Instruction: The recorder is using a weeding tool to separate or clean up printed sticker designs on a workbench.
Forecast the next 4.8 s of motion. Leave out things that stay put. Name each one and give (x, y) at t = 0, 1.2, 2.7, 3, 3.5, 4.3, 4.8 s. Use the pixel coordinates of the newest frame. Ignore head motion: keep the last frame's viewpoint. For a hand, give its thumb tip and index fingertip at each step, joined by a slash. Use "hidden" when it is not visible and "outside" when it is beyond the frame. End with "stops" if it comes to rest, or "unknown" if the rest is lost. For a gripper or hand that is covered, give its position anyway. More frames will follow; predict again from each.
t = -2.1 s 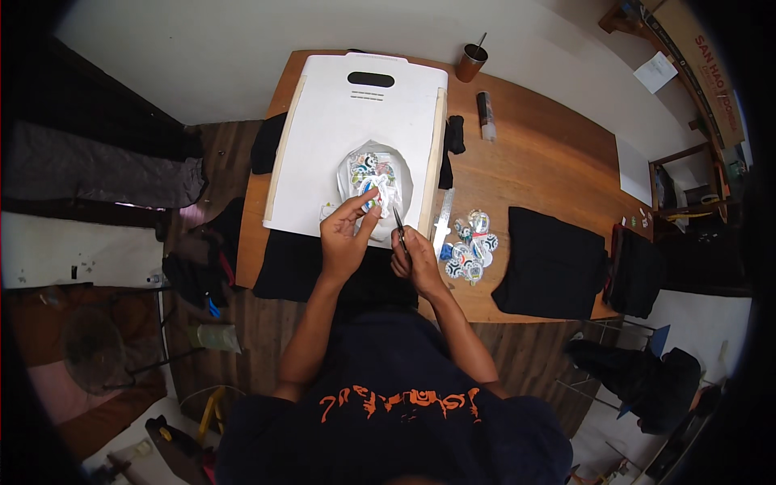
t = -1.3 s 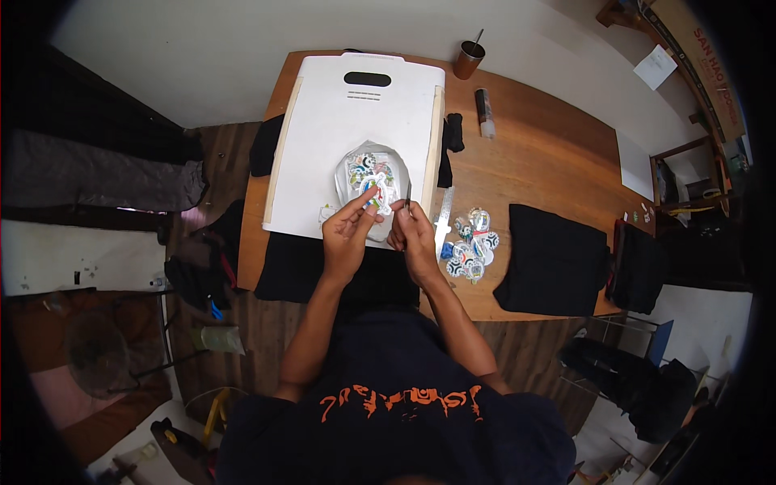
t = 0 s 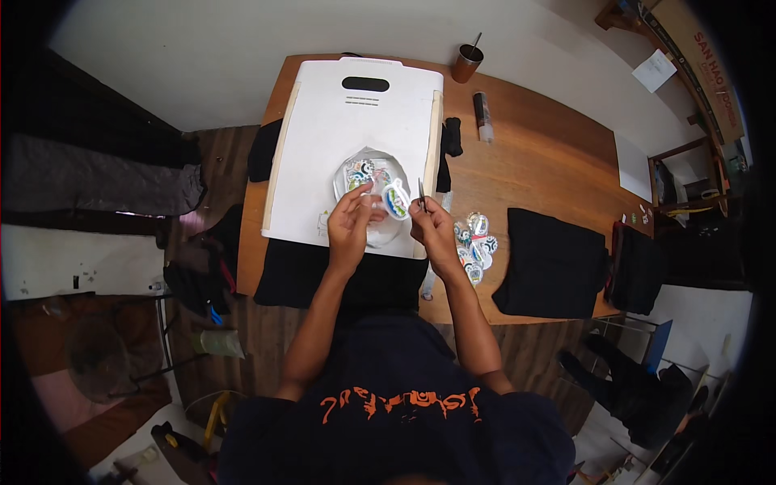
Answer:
black thread snips: (422, 198) (415, 223) (411, 229) stops
white patch with blue and green logo: (395, 201) (391, 219) (387, 221) stops
left hand: (370, 200)/(369, 181) (386, 215)/(389, 198) (380, 217)/(389, 204) stops
right hand: (408, 201)/(403, 207) (421, 223)/(400, 232) (417, 228)/(404, 247) stops

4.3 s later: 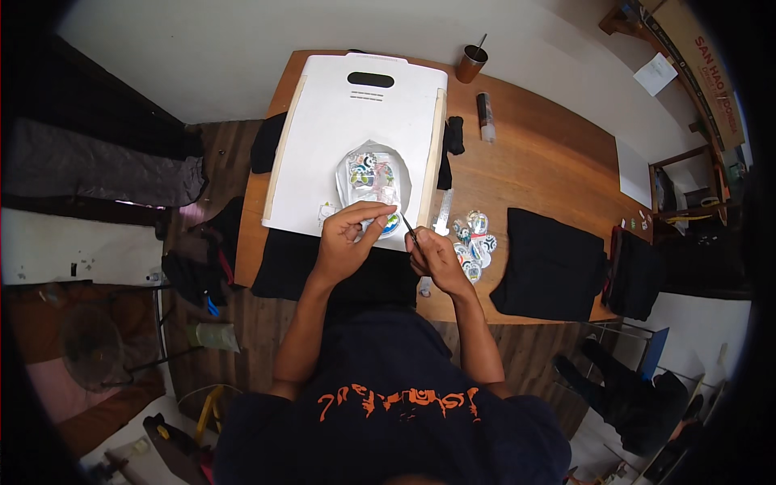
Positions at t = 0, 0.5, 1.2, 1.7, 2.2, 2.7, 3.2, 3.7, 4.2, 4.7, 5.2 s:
black thread snips: (410, 229) (409, 229) (407, 228) (409, 232) (413, 228) (408, 232) (433, 209) (425, 224) (424, 223) (409, 223) (397, 230)
white patch with blue and green logo: (388, 221) (388, 222) (387, 222) (388, 224) (387, 224) (383, 220) (395, 221) (392, 221) (375, 216) (376, 208) (373, 203)
left hand: (380, 216)/(389, 204) (380, 217)/(388, 204) (379, 218)/(387, 205) (379, 220)/(387, 206) (378, 220)/(384, 207) (379, 215)/(374, 193) (392, 231)/(383, 189) (379, 215)/(366, 178) (374, 217)/(373, 205) (372, 212)/(366, 196) (371, 212)/(369, 186)

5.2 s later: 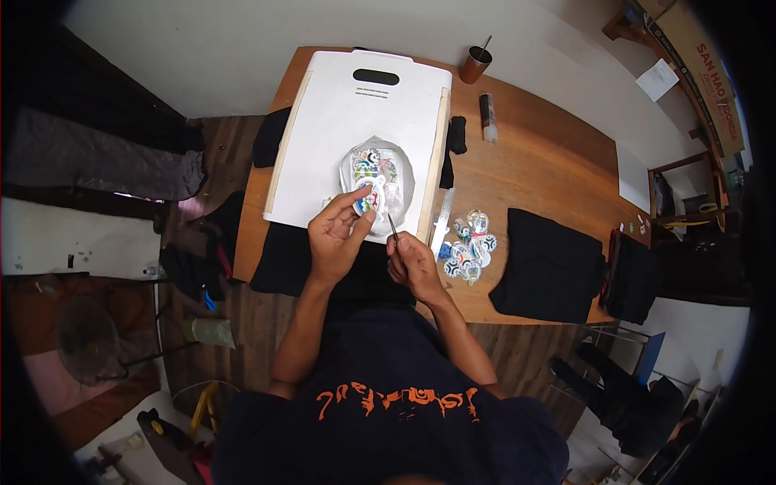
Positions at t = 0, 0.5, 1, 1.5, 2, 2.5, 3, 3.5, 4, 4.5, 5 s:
black thread snips: (393, 228) (390, 232) (389, 231) (388, 231) (387, 230) (388, 231) (388, 232) (389, 232) (404, 225) (407, 209) (417, 214)
right hand: (398, 237)/(382, 250) (396, 239)/(381, 254) (395, 237)/(382, 253) (395, 237)/(381, 253) (393, 237)/(379, 253) (394, 236)/(379, 253) (395, 236)/(379, 254) (394, 237)/(379, 254) (407, 227)/(388, 240) (393, 212)/(388, 217) (391, 212)/(390, 217)

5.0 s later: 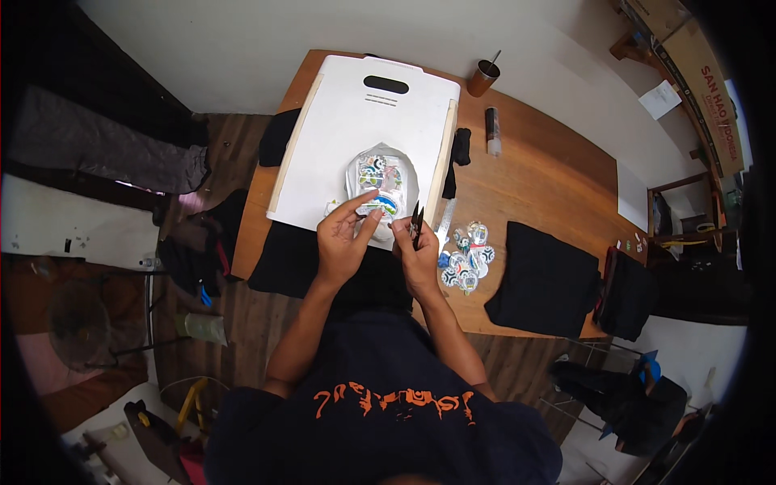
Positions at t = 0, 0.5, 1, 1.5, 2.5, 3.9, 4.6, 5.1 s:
black thread snips: (417, 223) (404, 239) (400, 237) (396, 234) (396, 236) (395, 236) (394, 242) (394, 242)
right hand: (391, 220)/(390, 225) (410, 243)/(390, 252) unknown

